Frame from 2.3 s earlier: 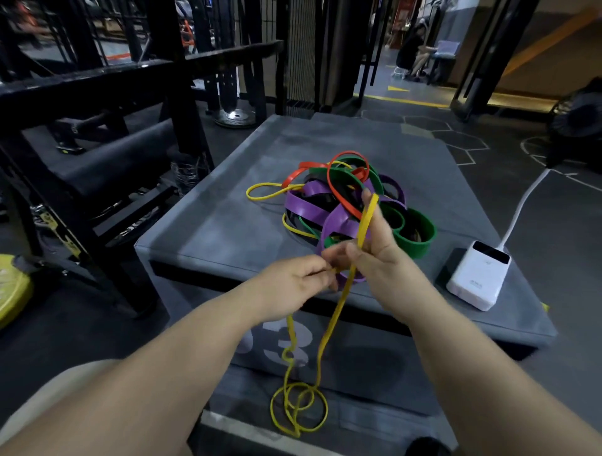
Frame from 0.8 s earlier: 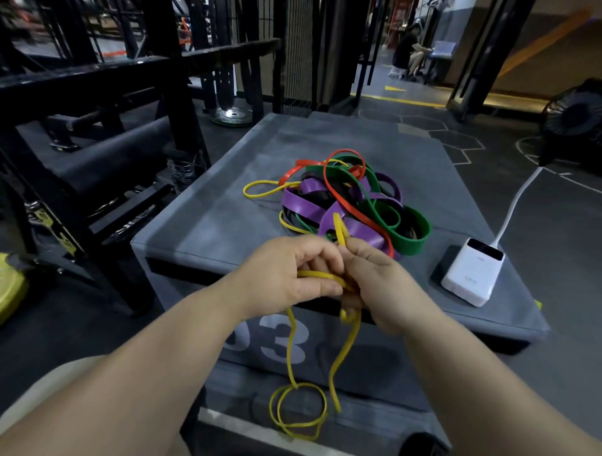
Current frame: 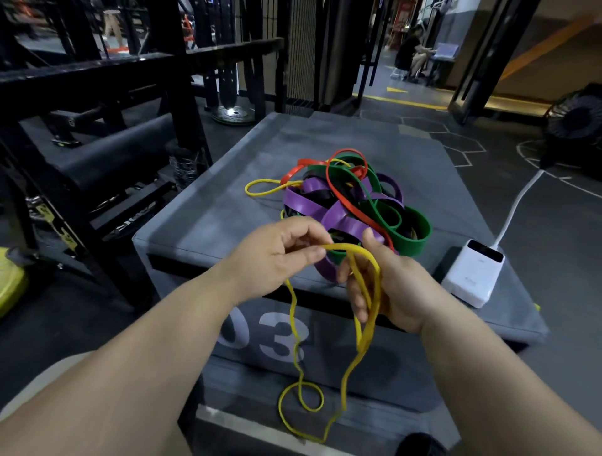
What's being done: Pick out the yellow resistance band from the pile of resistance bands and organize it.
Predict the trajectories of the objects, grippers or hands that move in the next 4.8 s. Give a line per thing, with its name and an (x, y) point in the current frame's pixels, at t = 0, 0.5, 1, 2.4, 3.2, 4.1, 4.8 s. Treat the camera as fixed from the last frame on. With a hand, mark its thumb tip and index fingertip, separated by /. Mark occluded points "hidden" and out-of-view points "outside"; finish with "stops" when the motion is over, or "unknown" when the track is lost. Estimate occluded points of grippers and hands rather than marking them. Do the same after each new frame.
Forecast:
yellow resistance band: (365, 329) (341, 343) (344, 338) (399, 274) (382, 298) (354, 328) (388, 330)
left hand: (327, 250)/(336, 248) (332, 258)/(343, 252) (332, 267)/(330, 269) (320, 338)/(315, 341) (348, 310)/(350, 299) (359, 305)/(335, 283) (326, 275)/(329, 274)
right hand: (361, 228)/(338, 283) (326, 265)/(316, 307) (359, 231)/(360, 264) (506, 174)/(505, 152) (440, 198)/(442, 176) (358, 231)/(350, 206) (382, 226)/(361, 227)

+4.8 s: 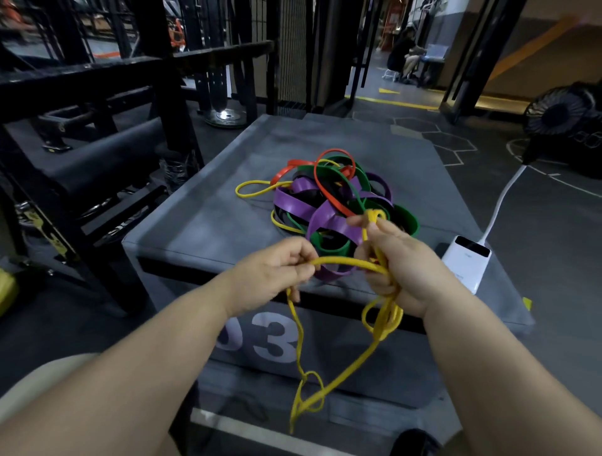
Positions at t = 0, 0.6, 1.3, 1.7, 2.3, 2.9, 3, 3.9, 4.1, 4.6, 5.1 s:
yellow resistance band: (374, 324) (331, 344) (342, 335) (343, 291) (349, 266) (351, 281) (352, 276) (419, 260) (433, 256) (401, 277) (345, 324)
left hand: (313, 272)/(316, 271) (342, 293)/(332, 268) (336, 281)/(331, 280) (313, 296)/(297, 294) (289, 259)/(285, 264) (310, 266)/(308, 284) (317, 273)/(309, 295) (287, 292)/(285, 288) (277, 299)/(274, 306) (318, 288)/(330, 278) (340, 286)/(328, 268)
right hand: (367, 223)/(347, 225) (322, 255)/(327, 296) (339, 245)/(354, 274) (401, 212)/(411, 230) (425, 192)/(428, 219) (430, 186)/(417, 195) (442, 183)/(428, 192) (524, 186)/(533, 176) (531, 185)/(539, 176) (440, 195)/(443, 180) (325, 247)/(318, 239)

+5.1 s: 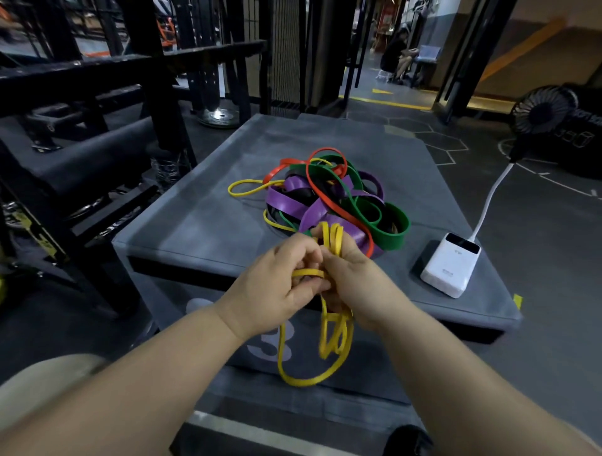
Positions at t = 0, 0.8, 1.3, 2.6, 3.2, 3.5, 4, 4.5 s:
yellow resistance band: (336, 320) (337, 326) (330, 328) (397, 273) (391, 264) (394, 261) (356, 293) (330, 325)
left hand: (330, 282)/(318, 264) (316, 270)/(319, 265) (318, 278)/(300, 262) (270, 301)/(278, 307) (266, 299)/(269, 301) (280, 286)/(282, 283) (326, 293)/(334, 276) (331, 283)/(312, 254)
right hand: (315, 245)/(309, 237) (322, 248)/(315, 277) (324, 249)/(345, 278) (471, 184)/(451, 193) (449, 184)/(442, 182) (442, 185)/(441, 175) (346, 235)/(338, 239) (311, 258)/(323, 285)

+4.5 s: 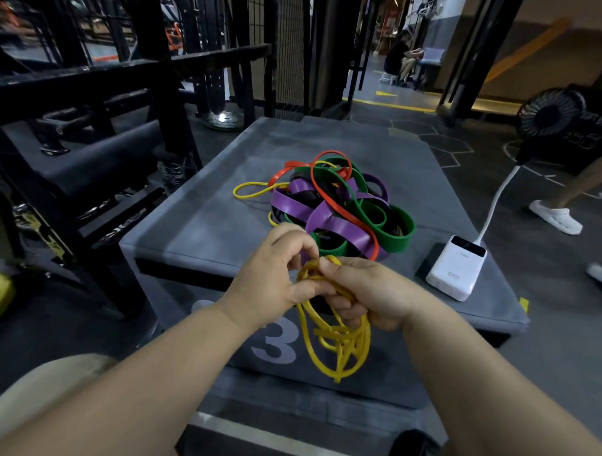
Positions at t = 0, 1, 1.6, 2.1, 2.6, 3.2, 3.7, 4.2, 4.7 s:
yellow resistance band: (336, 327) (343, 282) (353, 275) (359, 266) (369, 266) (357, 259) (344, 295) (349, 279) (347, 271)
left hand: (337, 285)/(318, 256) (316, 289)/(312, 287) (341, 289)/(318, 290) (323, 314)/(326, 299) (328, 322)/(325, 304) (327, 295)/(324, 256) (353, 305)/(330, 221) (320, 294)/(323, 288) (324, 284)/(314, 285)
right hand: (317, 259)/(329, 287) (351, 233)/(357, 234) (382, 207)/(389, 231) (392, 199)/(391, 212) (407, 192)/(405, 208) (370, 203)/(369, 221) (333, 234)/(333, 253) (361, 225)/(361, 233) (368, 215)/(379, 232)

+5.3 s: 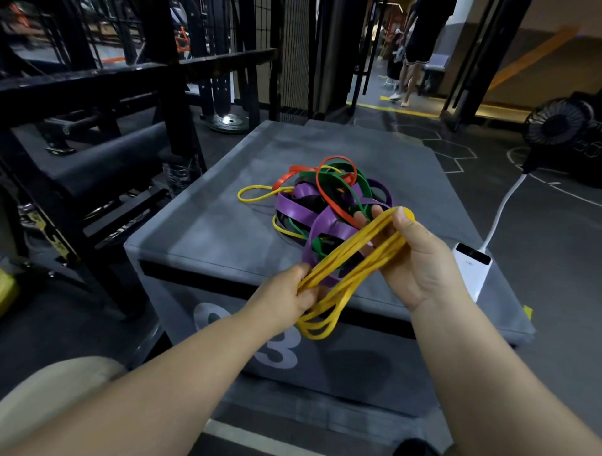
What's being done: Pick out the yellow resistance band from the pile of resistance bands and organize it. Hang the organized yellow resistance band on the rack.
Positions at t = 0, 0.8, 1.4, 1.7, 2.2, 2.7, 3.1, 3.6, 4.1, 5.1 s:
yellow resistance band: (350, 270) (331, 287) (261, 285) (179, 283) outside hidden hidden hidden hidden hidden
left hand: (321, 284)/(316, 281) (331, 271)/(323, 236) (264, 260)/(256, 246) (149, 217)/(160, 231) outside unknown
right hand: (392, 213)/(380, 216) (324, 239)/(318, 239) (250, 242)/(256, 255) (162, 218)/(163, 228) outside unknown

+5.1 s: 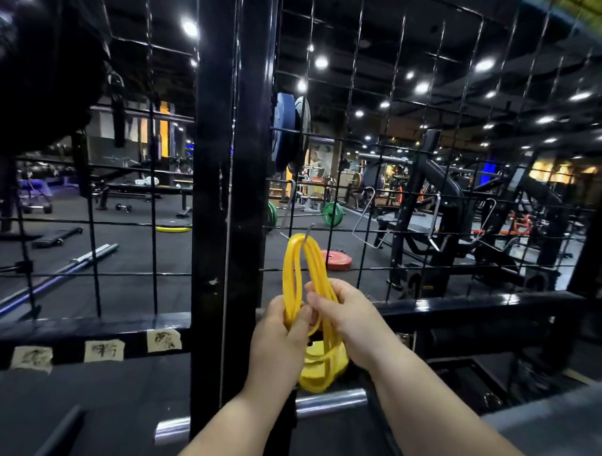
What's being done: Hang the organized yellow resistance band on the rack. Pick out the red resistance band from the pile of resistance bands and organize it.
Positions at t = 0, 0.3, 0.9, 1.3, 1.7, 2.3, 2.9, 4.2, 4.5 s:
yellow resistance band: (310, 296) (304, 303) (303, 298) (286, 293) hidden hidden hidden hidden hidden
left hand: (307, 302)/(308, 310) (306, 328)/(304, 344) (308, 353)/(310, 351) (344, 393)/(378, 395) outside outside outside outside outside
right hand: (306, 292)/(304, 295) (309, 325)/(302, 332) (319, 344)/(309, 346) (409, 363)/(391, 377) outside outside outside outside outside

